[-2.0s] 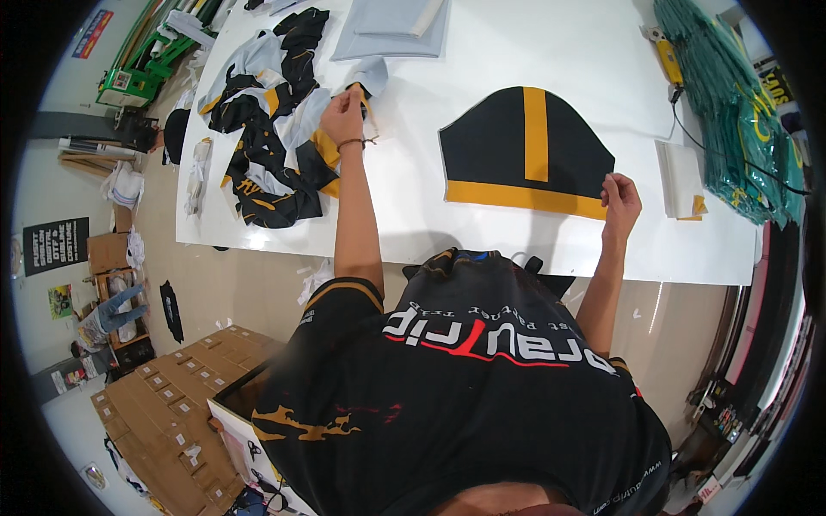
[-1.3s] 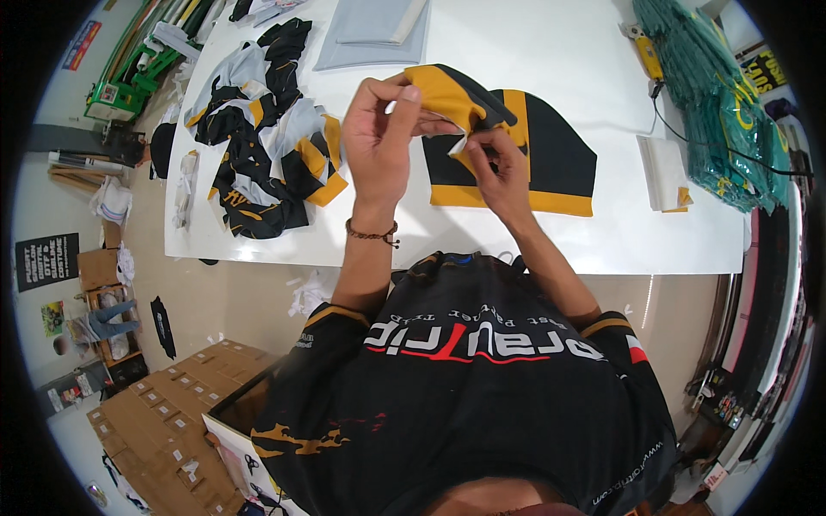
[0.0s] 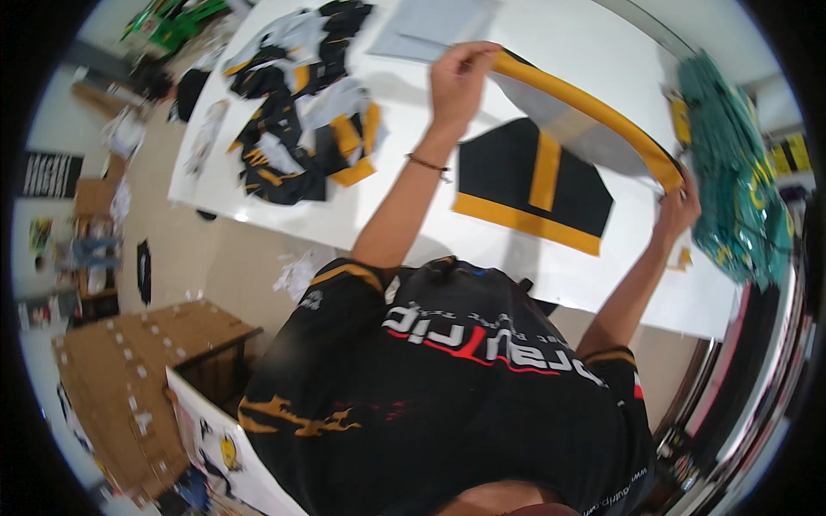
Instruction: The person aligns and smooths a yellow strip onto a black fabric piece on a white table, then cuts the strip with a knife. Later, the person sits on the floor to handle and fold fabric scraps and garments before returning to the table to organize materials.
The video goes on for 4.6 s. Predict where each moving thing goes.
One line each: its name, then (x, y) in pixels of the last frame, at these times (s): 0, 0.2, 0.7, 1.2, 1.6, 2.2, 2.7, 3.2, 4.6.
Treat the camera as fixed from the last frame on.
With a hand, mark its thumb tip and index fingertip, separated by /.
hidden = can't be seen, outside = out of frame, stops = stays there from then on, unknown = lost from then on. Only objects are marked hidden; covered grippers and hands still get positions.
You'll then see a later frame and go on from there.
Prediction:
black sleeve panel with yellow stripes: (578, 123) (601, 129) (576, 166) (576, 176) (577, 178) (570, 171) (560, 165) (521, 153) (521, 153)
black sleeve panel with yellow stripes: hidden hidden hidden hidden hidden hidden hidden (347, 143) (487, 216)
left hand: (489, 59)/(496, 52) (490, 99)/(497, 92) (469, 195)/(473, 189) (459, 205)/(460, 200) (458, 208)/(459, 202) (463, 181)/(459, 174) (460, 167)/(458, 160) (393, 134)/(376, 126) (468, 205)/(481, 180)
right hand: (672, 174)/(675, 163) (658, 192)/(659, 176) (596, 229)/(603, 219) (595, 236)/(602, 227) (597, 237)/(604, 228) (602, 220)/(611, 212) (603, 217)/(613, 212) (614, 224)/(626, 219) (530, 183)/(523, 175)

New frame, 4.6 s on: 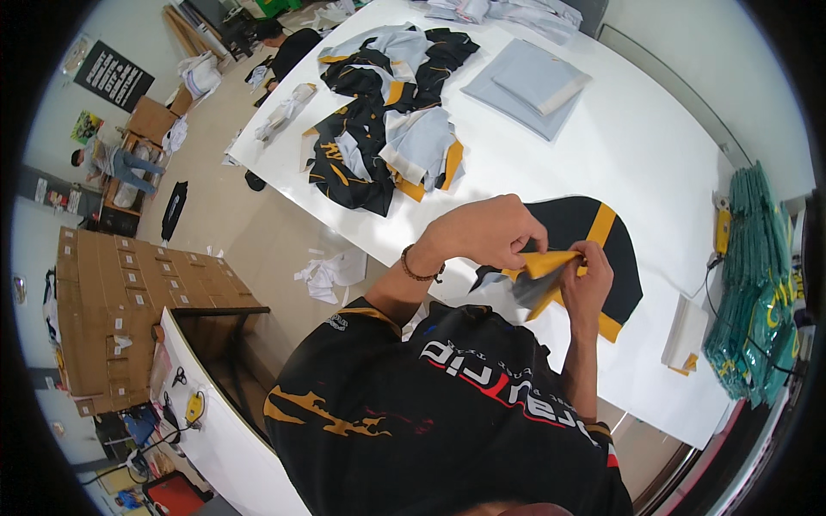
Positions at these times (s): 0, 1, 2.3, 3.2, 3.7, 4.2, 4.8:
black sleeve panel with yellow stripes: (532, 277) (559, 265) (604, 249) (539, 233) (607, 202) (596, 212) (611, 202)
left hand: (523, 264)/(541, 245) (545, 245)/(559, 231) (501, 199)/(525, 182) (430, 179)/(480, 149) (485, 149)/(519, 129) (534, 156)/(548, 148) (542, 201)/(550, 194)
right hand: (578, 259)/(575, 250) (596, 266)/(598, 251) (698, 277)/(698, 270) (711, 278)/(716, 259) (734, 273)/(734, 259) (692, 236)/(689, 229) (657, 274)/(652, 270)

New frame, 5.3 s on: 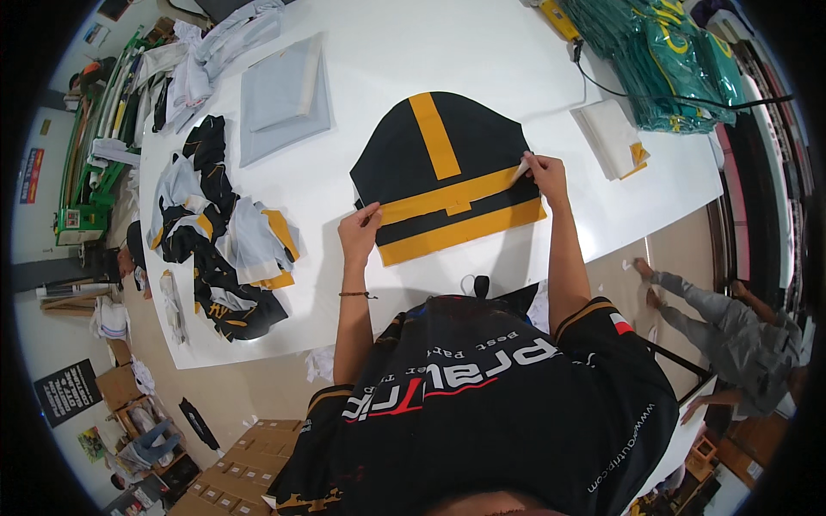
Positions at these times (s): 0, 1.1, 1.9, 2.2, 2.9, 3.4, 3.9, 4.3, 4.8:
black sleeve panel with yellow stripes: (441, 157) (448, 193) (440, 193) (440, 193) (440, 193) (440, 193) (440, 193) hidden hidden
black sleeve panel with yellow stripes: hidden hidden (250, 245) (234, 267) (382, 262) (430, 152) (442, 188) (449, 199) (445, 197)
left hand: (380, 212)/(376, 204) (387, 250)/(385, 242) (248, 250)/(243, 248) (222, 227)/(234, 219) (289, 202)/(276, 178) (302, 148)/(300, 126) (380, 222)/(377, 208) (384, 235)/(383, 227) (383, 238)/(380, 232)
right hand: (524, 159)/(524, 162) (538, 198)/(541, 187) (551, 178)/(553, 170) (456, 200)/(455, 182) (482, 215)/(465, 194) (575, 123)/(562, 97) (538, 171)/(530, 160) (534, 189)/(539, 175) (537, 189)/(542, 176)

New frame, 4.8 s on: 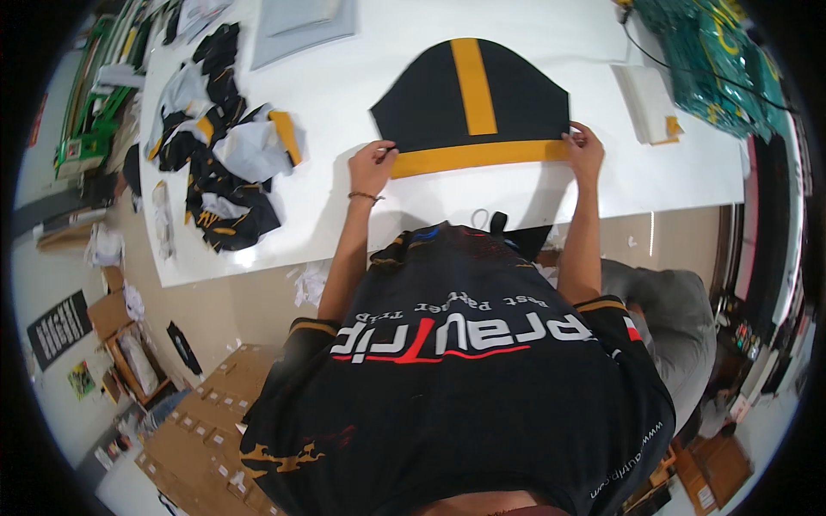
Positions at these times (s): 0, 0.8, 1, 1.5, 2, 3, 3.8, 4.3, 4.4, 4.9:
black sleeve panel with yellow stripes: (475, 111) (499, 97) stops
black sleeve panel with yellow stripes: (252, 148) (247, 144) (236, 124) (474, 149) (488, 134) (499, 138) (496, 162) (517, 177) (503, 165) (466, 129)
left hand: (397, 152)/(394, 146) (240, 139)/(235, 148) (220, 121)/(223, 120) (400, 93)/(393, 98) (386, 77)/(375, 76) (480, 129)/(470, 131) (444, 103)/(449, 98) (471, 146)/(481, 131) (469, 135)/(474, 127) (440, 89)/(459, 77)
right hand: (567, 135)/(574, 124) (572, 135)/(578, 130) (527, 120)/(531, 111) (443, 144)/(440, 121) (529, 128)/(508, 139) (494, 139)/(481, 109) (541, 107)/(514, 107) (514, 119)/(508, 110) (508, 105)/(511, 88) (456, 156)/(469, 127)

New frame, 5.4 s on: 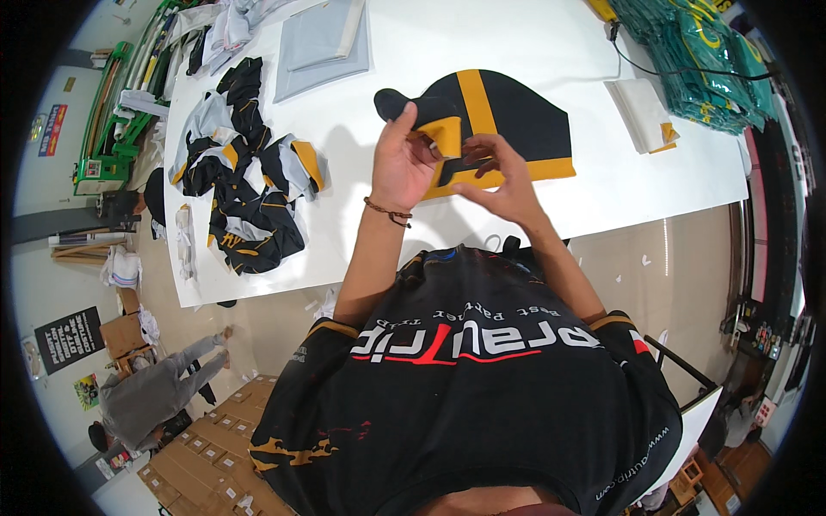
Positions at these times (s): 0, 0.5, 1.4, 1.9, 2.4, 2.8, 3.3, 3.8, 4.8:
black sleeve panel with yellow stripes: (429, 124) (451, 128) (477, 162) (464, 165) (477, 130) (466, 66) (470, 118) (477, 131) (482, 136)
left hand: (403, 109)/(430, 104) (397, 114)/(403, 106) (461, 157)/(464, 149) (448, 168)/(445, 164) (378, 131)/(379, 118) (367, 79)/(370, 60) (413, 170)/(410, 163) (419, 189)/(418, 181) (394, 184)/(389, 182)
right hand: (460, 178)/(471, 144) (497, 135)/(486, 133) (503, 147)/(503, 137) (533, 151)/(515, 125) (579, 97)/(572, 80) (582, 68)/(574, 52) (566, 137)/(561, 130) (570, 154)/(571, 149) (577, 157)/(580, 152)

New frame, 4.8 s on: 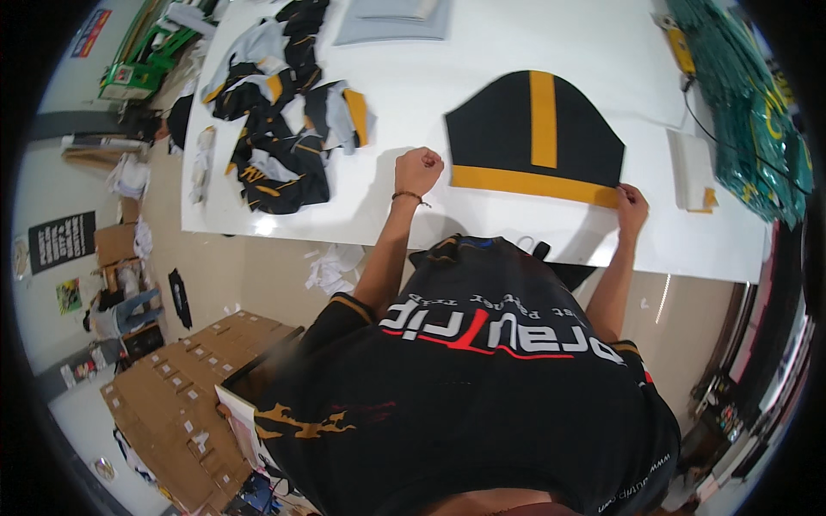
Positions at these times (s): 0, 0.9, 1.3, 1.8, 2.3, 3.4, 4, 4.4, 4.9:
black sleeve panel with yellow stripes: (537, 139) (552, 128) (552, 128) (552, 128) (552, 128) hidden hidden hidden hidden
black sleeve panel with yellow stripes: (339, 115) (370, 139) (457, 182) (465, 162) (543, 117) (536, 138) stops
black sleeve panel with yellow stripes: hidden hidden (342, 141) (342, 141) (342, 141) (342, 141) (342, 141) (337, 149) (370, 139)
left hand: (437, 160)/(432, 157) (320, 85)/(340, 112) (477, 143)/(461, 141) (389, 111)/(384, 116) (445, 63)/(435, 54) (458, 164)/(457, 159) (460, 168)/(459, 162) (400, 142)/(378, 128) (323, 99)/(339, 103)
right hand: (619, 189)/(622, 185) (568, 136)/(565, 125) (479, 164)/(483, 144) (583, 177)/(576, 157) (659, 123)/(652, 112) (613, 190)/(616, 181) (614, 192)/(618, 182) (621, 195)/(625, 186) (583, 161)/(585, 151)

